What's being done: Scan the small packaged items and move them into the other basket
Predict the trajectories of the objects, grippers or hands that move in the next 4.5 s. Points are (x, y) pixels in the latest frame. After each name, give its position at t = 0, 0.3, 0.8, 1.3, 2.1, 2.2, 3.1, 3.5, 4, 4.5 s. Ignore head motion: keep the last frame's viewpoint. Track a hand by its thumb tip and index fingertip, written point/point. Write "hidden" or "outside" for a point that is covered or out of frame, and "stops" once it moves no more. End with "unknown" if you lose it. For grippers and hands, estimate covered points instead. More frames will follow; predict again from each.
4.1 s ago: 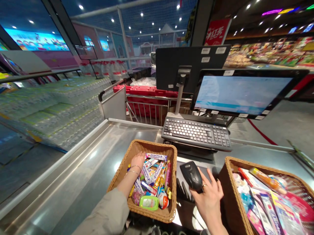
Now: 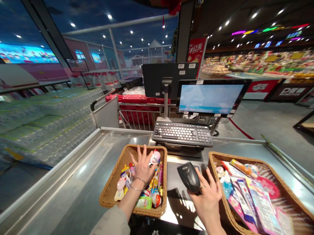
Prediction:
black handheld barcode scanner: (189, 176) (190, 178) (194, 183) (198, 185) (206, 187) (209, 187) (237, 192) (259, 199) (278, 209) (252, 194)
white and pink egg-shaped candy: (155, 157) (165, 155) (177, 154) (182, 154) (187, 155) (189, 155) (205, 159) (216, 164) (228, 171) (219, 168)
left hand: (156, 162)/(153, 152) (166, 160)/(162, 150) (179, 160)/(173, 149) (184, 161)/(178, 150) (190, 161)/(185, 150) (192, 161)/(186, 150) (209, 164)/(206, 152) (219, 170)/(219, 157) (223, 168)/(231, 157) (215, 168)/(213, 152)
right hand: (191, 186)/(191, 178) (193, 187)/(193, 180) (199, 192)/(197, 183) (203, 194)/(202, 190) (211, 197)/(210, 189) (212, 197)/(212, 188) (236, 200)/(245, 190) (250, 206)/(271, 199) (266, 213)/(293, 210) (242, 199)/(257, 194)

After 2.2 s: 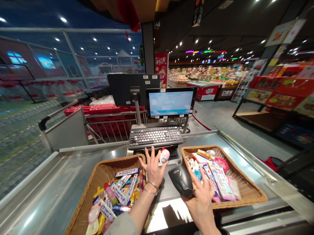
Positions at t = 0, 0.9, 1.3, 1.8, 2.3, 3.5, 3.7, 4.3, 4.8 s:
black handheld barcode scanner: (181, 180) (200, 176) (213, 176) (223, 179) (209, 174) (155, 177) (155, 178) (154, 178) (157, 177)
white and pink egg-shaped candy: (165, 156) (178, 156) (187, 158) (196, 161) (190, 161) stops
left hand: (166, 161)/(160, 152) (180, 160)/(176, 150) (188, 162)/(186, 151) (191, 160)/(194, 149) (185, 162)/(181, 148) (125, 187)/(118, 175) (121, 193)/(115, 179) (117, 216)/(120, 205) (119, 214)/(120, 209)
right hand: (184, 188)/(183, 180) (200, 183)/(205, 173) (209, 184)/(219, 173) (218, 185)/(231, 176) (204, 181)/(212, 173) (155, 185)/(157, 178) (155, 185)/(157, 178) (153, 186)/(156, 180) (157, 185)/(160, 179)

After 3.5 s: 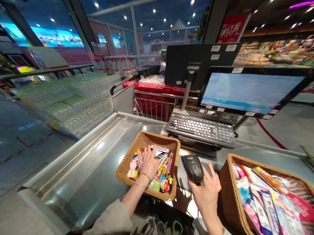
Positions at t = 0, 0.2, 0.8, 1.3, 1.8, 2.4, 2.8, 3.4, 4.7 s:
black handheld barcode scanner: (192, 167) (191, 167) (191, 167) (194, 169) (197, 170) (197, 169) (196, 171) (195, 172) (195, 176)
blue and red candy stick pack: (154, 174) (154, 174) (154, 174) (153, 174) (160, 161) (170, 152) (173, 149) (176, 147) (177, 148)
left hand: (159, 159)/(155, 146) (154, 161)/(152, 149) (147, 175)/(150, 168) (149, 174)/(150, 171) (154, 162)/(155, 160) (163, 154)/(165, 151) (168, 152)/(169, 147) (171, 151)/(172, 147) (173, 151)/(174, 146)
right hand: (191, 175)/(194, 169) (190, 174)/(193, 169) (188, 174)/(192, 170) (193, 176)/(196, 172) (196, 178)/(200, 170) (196, 179)/(199, 171) (197, 180)/(198, 172) (197, 182)/(197, 175) (197, 186)/(197, 179)

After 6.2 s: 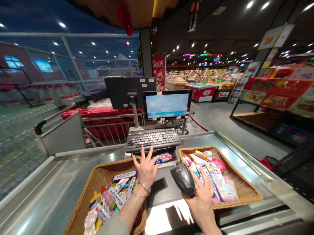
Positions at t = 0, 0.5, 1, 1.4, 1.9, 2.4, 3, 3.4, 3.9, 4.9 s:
black handheld barcode scanner: (184, 180) (195, 179) (210, 181) (236, 186) (247, 192) (209, 174) (172, 172) (160, 177) (158, 180) (160, 181)
blue and red candy stick pack: (164, 158) (175, 158) (183, 159) (191, 160) (199, 162) stops
left hand: (159, 162)/(159, 158) (170, 160)/(172, 157) (180, 162)/(182, 158) (186, 161)/(191, 158) (195, 162)/(194, 149) (176, 164)/(171, 149) (144, 179)/(136, 164) (125, 195)/(119, 180) (129, 204)/(123, 190) (142, 212)/(144, 206)
right hand: (186, 188)/(185, 177) (195, 186)/(199, 175) (206, 188)/(217, 176) (228, 193)/(237, 186) (238, 197)/(245, 194) (204, 181)/(209, 177) (169, 182)/(173, 174) (158, 187)/(161, 178) (155, 192)/(158, 183) (158, 191)/(162, 183)

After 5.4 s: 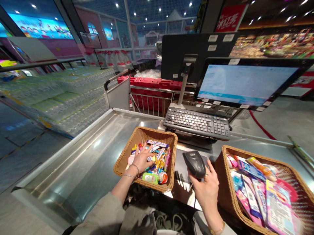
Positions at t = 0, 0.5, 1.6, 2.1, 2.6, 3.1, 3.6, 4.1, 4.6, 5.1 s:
black handheld barcode scanner: (194, 164) (194, 164) (198, 164) (200, 166) (203, 170) (204, 172) (207, 172) (209, 170) (214, 171) (228, 177)
yellow candy stick pack: (151, 159) (144, 160) (159, 152) (173, 145) (182, 143) (186, 142) (189, 141) (190, 139) (193, 139) (205, 143)
left hand: (153, 162)/(154, 158) (144, 162)/(144, 159) (154, 155)/(153, 155) (168, 150)/(167, 147) (177, 147)/(176, 143) (180, 146)/(180, 142) (183, 144)/(183, 141) (184, 143)/(184, 138) (187, 143)/(186, 139) (199, 146)/(198, 143)
right hand: (190, 171)/(195, 164) (190, 171)/(194, 165) (195, 172)/(199, 165) (199, 174)/(204, 165) (203, 179)/(207, 166) (207, 181)/(208, 169) (209, 180)/(212, 167) (211, 178)/(214, 165) (215, 179)/(222, 165) (227, 186)/(237, 172)

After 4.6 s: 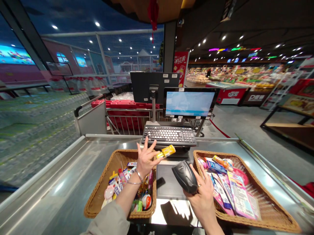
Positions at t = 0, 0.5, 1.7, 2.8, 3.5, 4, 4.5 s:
black handheld barcode scanner: (185, 177) (196, 179) (239, 196) (283, 211) (224, 180) (196, 171) (180, 170)
yellow candy stick pack: (167, 152) (176, 154) (203, 163) hidden (260, 214) (260, 214) hidden
left hand: (161, 157)/(160, 153) (171, 157)/(170, 154) (200, 164)/(200, 161) (225, 170)/(224, 153) (194, 164)/(188, 145) unknown
right hand: (187, 184)/(189, 169) (197, 188)/(200, 172) (230, 201)/(242, 192) (268, 209)/(279, 212) (217, 185)/(223, 181) (191, 179)/(194, 173) (176, 177)/(180, 171)

